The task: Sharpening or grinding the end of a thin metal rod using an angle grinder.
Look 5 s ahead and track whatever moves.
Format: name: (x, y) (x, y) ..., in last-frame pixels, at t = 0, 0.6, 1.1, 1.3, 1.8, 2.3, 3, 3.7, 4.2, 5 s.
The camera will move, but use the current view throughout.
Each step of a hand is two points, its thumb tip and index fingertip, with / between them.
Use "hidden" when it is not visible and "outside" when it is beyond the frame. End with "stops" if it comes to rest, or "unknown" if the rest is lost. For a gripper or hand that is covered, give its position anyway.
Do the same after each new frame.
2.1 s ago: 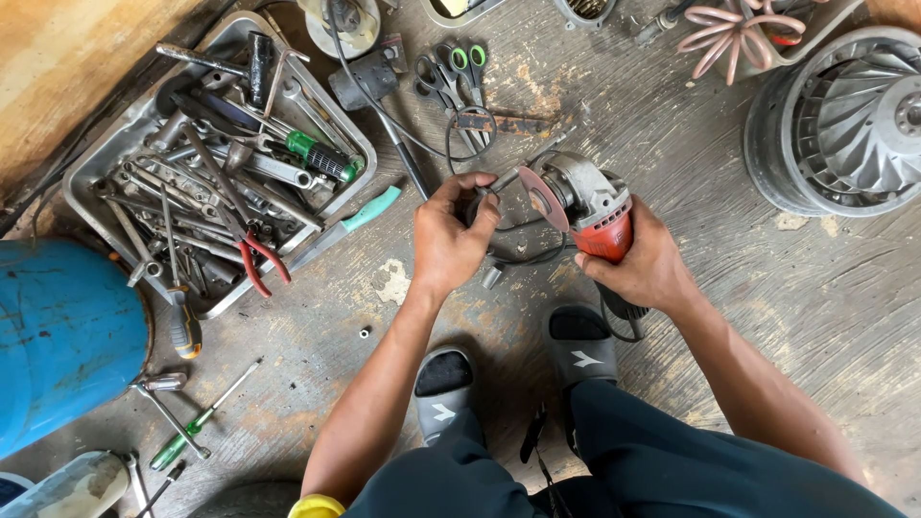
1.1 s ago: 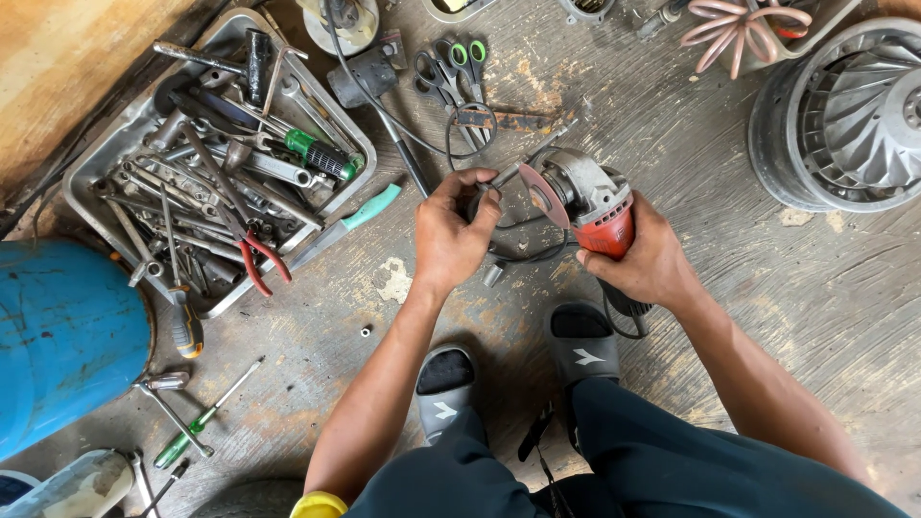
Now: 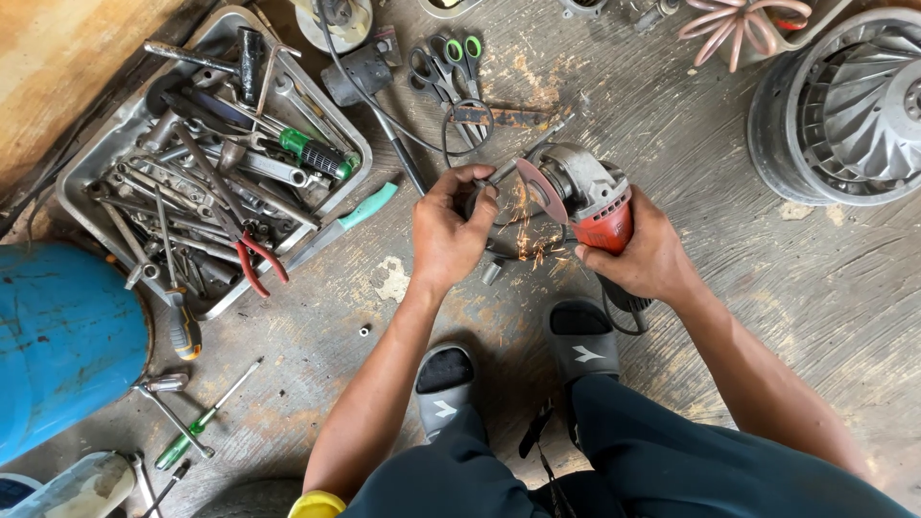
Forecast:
red angle grinder: (599, 213) (599, 212) (601, 211) (601, 212) (598, 214) (599, 215) (643, 237) (617, 233) stops
thin metal rod with curved end: (505, 170) (505, 170) (508, 172) (509, 174) (506, 174) (513, 179) (526, 171) (499, 162) (495, 170) (490, 184)
left hand: (486, 196)/(489, 178) (489, 196)/(491, 175) (492, 197)/(494, 178) (496, 200)/(494, 180) (492, 199)/(493, 178) (499, 204)/(504, 183) (501, 209)/(504, 181) (483, 203)/(490, 191) (477, 210)/(489, 198) (485, 236)/(495, 216)
right hand: (576, 255)/(602, 209) (576, 253)/(604, 211) (575, 251)/(605, 211) (574, 251)/(604, 211) (569, 253)/(598, 214) (570, 254)/(598, 215) (616, 272)/(638, 237) (587, 265)/(618, 230) stops

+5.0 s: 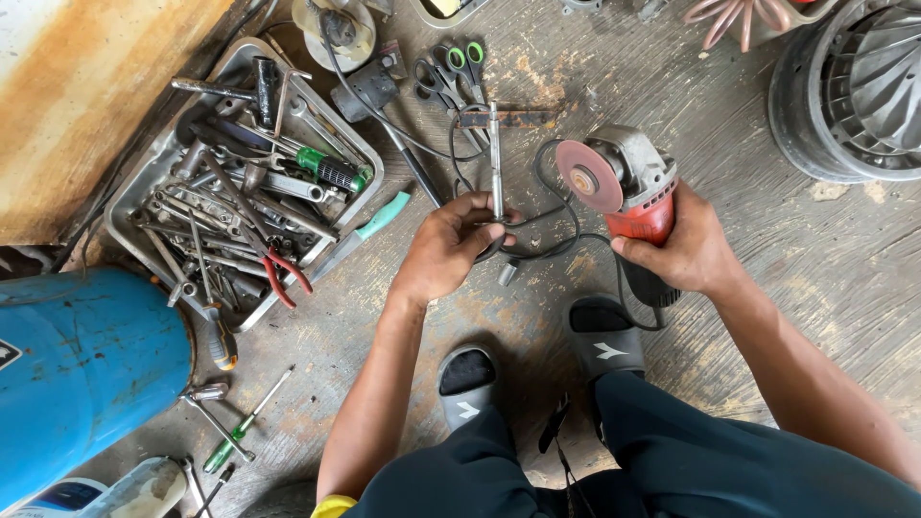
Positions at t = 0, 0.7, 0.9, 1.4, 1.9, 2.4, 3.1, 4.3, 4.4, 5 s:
red angle grinder: (639, 209) (642, 214) (642, 215) (648, 215) (645, 214) (642, 215) (644, 213) (643, 199) (643, 197) (644, 187)
thin metal rod with curved end: (497, 176) (500, 165) (502, 166) (506, 157) (527, 161) (541, 165) (542, 163) (540, 154) stops
left hand: (497, 228)/(506, 207) (486, 227)/(503, 208) (485, 225)/(490, 202) (491, 212)/(490, 186) (496, 208)/(500, 191) (511, 204)/(515, 188) (512, 196)/(518, 182) (511, 190)/(517, 176) stops
right hand: (608, 250)/(640, 205) (613, 256)/(643, 207) (616, 258)/(644, 203) (617, 254)/(645, 204) (617, 257)/(648, 203) (613, 255)/(645, 202) (618, 253)/(648, 196) (616, 240)/(648, 186) (618, 239)/(649, 184) (614, 228)/(647, 174)

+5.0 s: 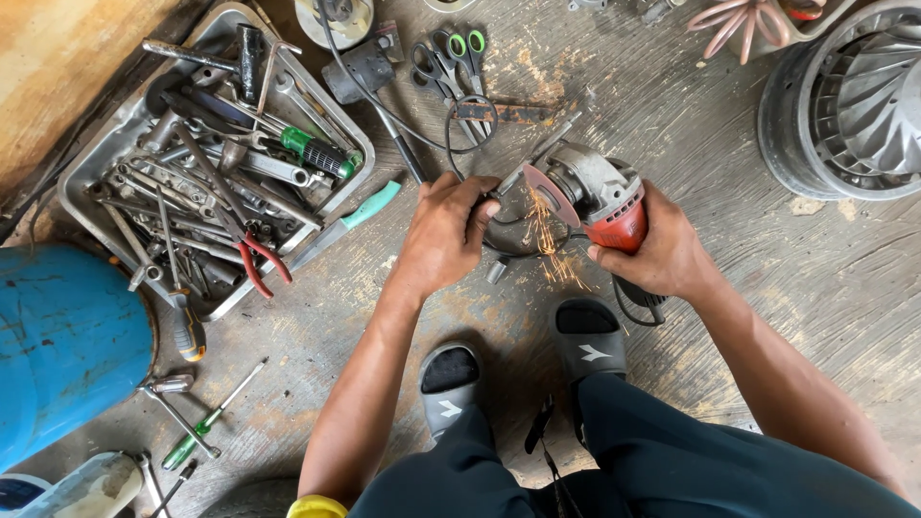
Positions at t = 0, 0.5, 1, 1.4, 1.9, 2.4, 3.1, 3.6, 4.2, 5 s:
red angle grinder: (612, 214) (613, 210) (614, 209) (613, 209) (625, 214) (647, 243) (635, 235) (621, 227) (613, 229) (609, 225)
thin metal rod with curved end: (518, 171) (518, 169) (520, 169) (519, 170) (522, 172) (533, 180) (512, 166) (512, 182) (511, 191) (512, 191)
left hand: (495, 206)/(494, 191) (499, 205)/(496, 184) (501, 205)/(498, 182) (503, 204)/(500, 180) (502, 205)/(498, 183) (501, 207)/(501, 189) (501, 221)/(494, 201) (493, 234)/(497, 211) stops
right hand: (585, 251)/(614, 203) (588, 251)/(615, 199) (591, 249)/(619, 195) (589, 250)/(616, 195) (595, 254)/(620, 211) (618, 280)/(640, 236) (609, 273)/(635, 230) (597, 268)/(625, 212) (597, 269)/(614, 212) (597, 266)/(614, 212)

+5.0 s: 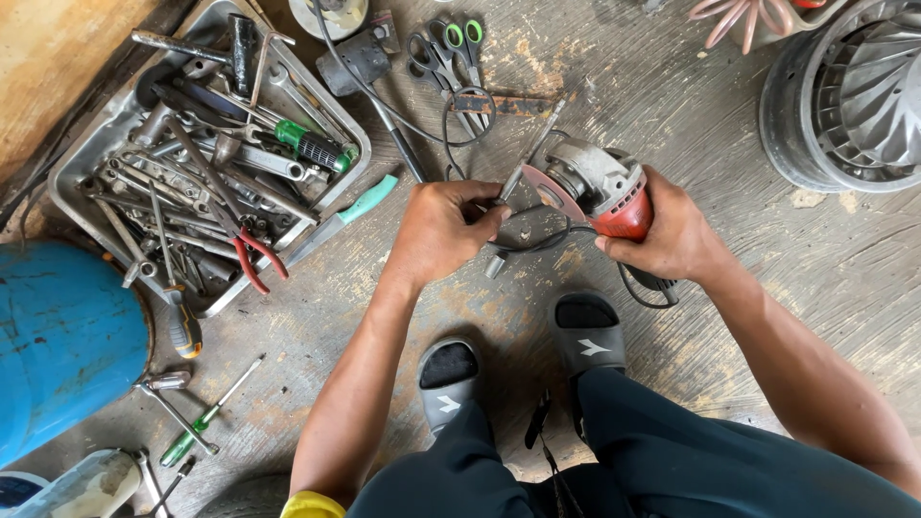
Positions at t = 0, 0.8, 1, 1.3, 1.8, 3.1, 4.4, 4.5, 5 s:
thin metal rod with curved end: (520, 170) (520, 168) (521, 168) (519, 168) (518, 169) (498, 143) (509, 163) stops
left hand: (496, 217)/(499, 193) (496, 216)/(499, 192) (496, 215)/(499, 191) (494, 212)/(499, 189) (498, 214)/(497, 191) (471, 188)/(476, 160) (489, 186)/(475, 187) stops
right hand: (604, 249)/(622, 194) (604, 247)/(621, 194) (600, 247)/(620, 192) (599, 246)/(619, 191) (601, 246)/(618, 190) (605, 253)/(631, 204) (578, 251)/(606, 207) stops

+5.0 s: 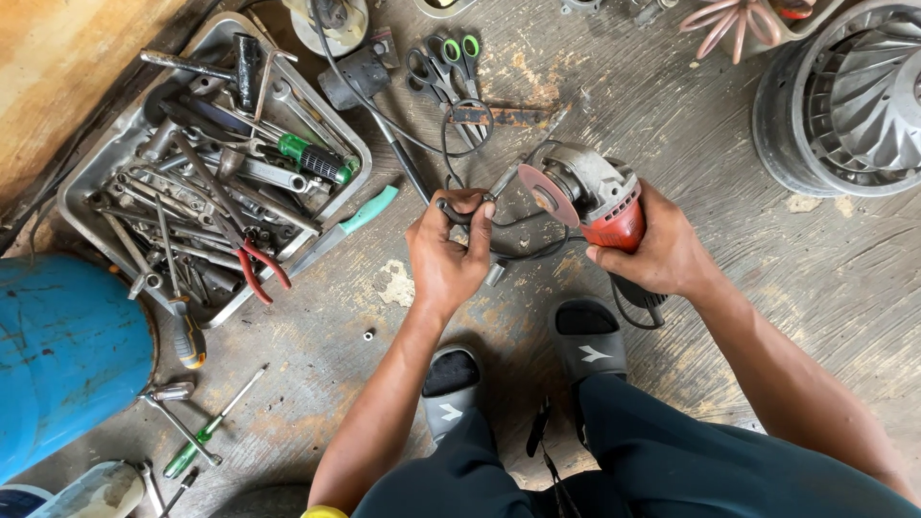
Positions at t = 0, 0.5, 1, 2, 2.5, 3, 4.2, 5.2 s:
red angle grinder: (609, 216) (607, 214) (610, 211) (614, 205) (615, 202) (618, 200) (620, 201) (651, 228)
left hand: (488, 204)/(475, 205) (487, 204)/(476, 208) (492, 203)/(476, 212) (494, 203)/(485, 221) (494, 205)/(489, 222) (497, 206)/(495, 224) (500, 206)/(495, 228) (490, 208)/(477, 216)
right hand: (585, 256)/(609, 204) (585, 256)/(607, 204) (587, 252)/(612, 200) (589, 249)/(612, 195) (590, 249)/(614, 195) (596, 245)/(619, 188) (598, 248)/(621, 193) (623, 270)/(651, 219)

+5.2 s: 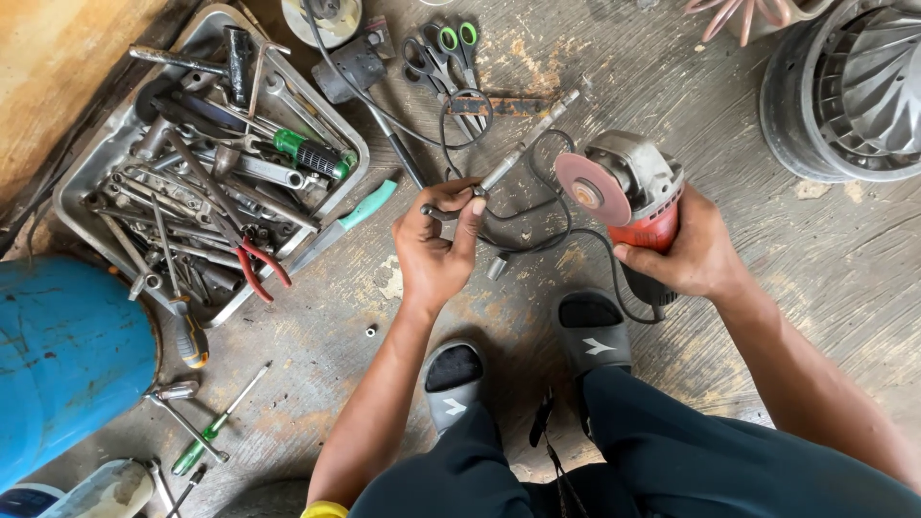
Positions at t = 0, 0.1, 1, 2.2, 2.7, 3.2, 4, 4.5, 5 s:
red angle grinder: (642, 216) (638, 217) (610, 211) (606, 209) (608, 210) (611, 210) (611, 209) (627, 201) (620, 222)
thin metal rod with curved end: (507, 164) (503, 165) (497, 173) (494, 178) (497, 180) (501, 182) (508, 188) stops
left hand: (479, 198)/(466, 207) (476, 199)/(465, 201) (478, 205)/(464, 202) (479, 206)/(466, 205) (483, 206)/(468, 207) (487, 207)/(473, 213) (497, 214)/(485, 228) stops
right hand: (615, 259)/(641, 208) (606, 258)/(638, 205) (586, 253)/(610, 195) (584, 253)/(607, 197) (588, 254)/(608, 194) (589, 254)/(608, 198) (588, 251)/(609, 201) (601, 247)/(626, 200) (593, 260)/(618, 206)

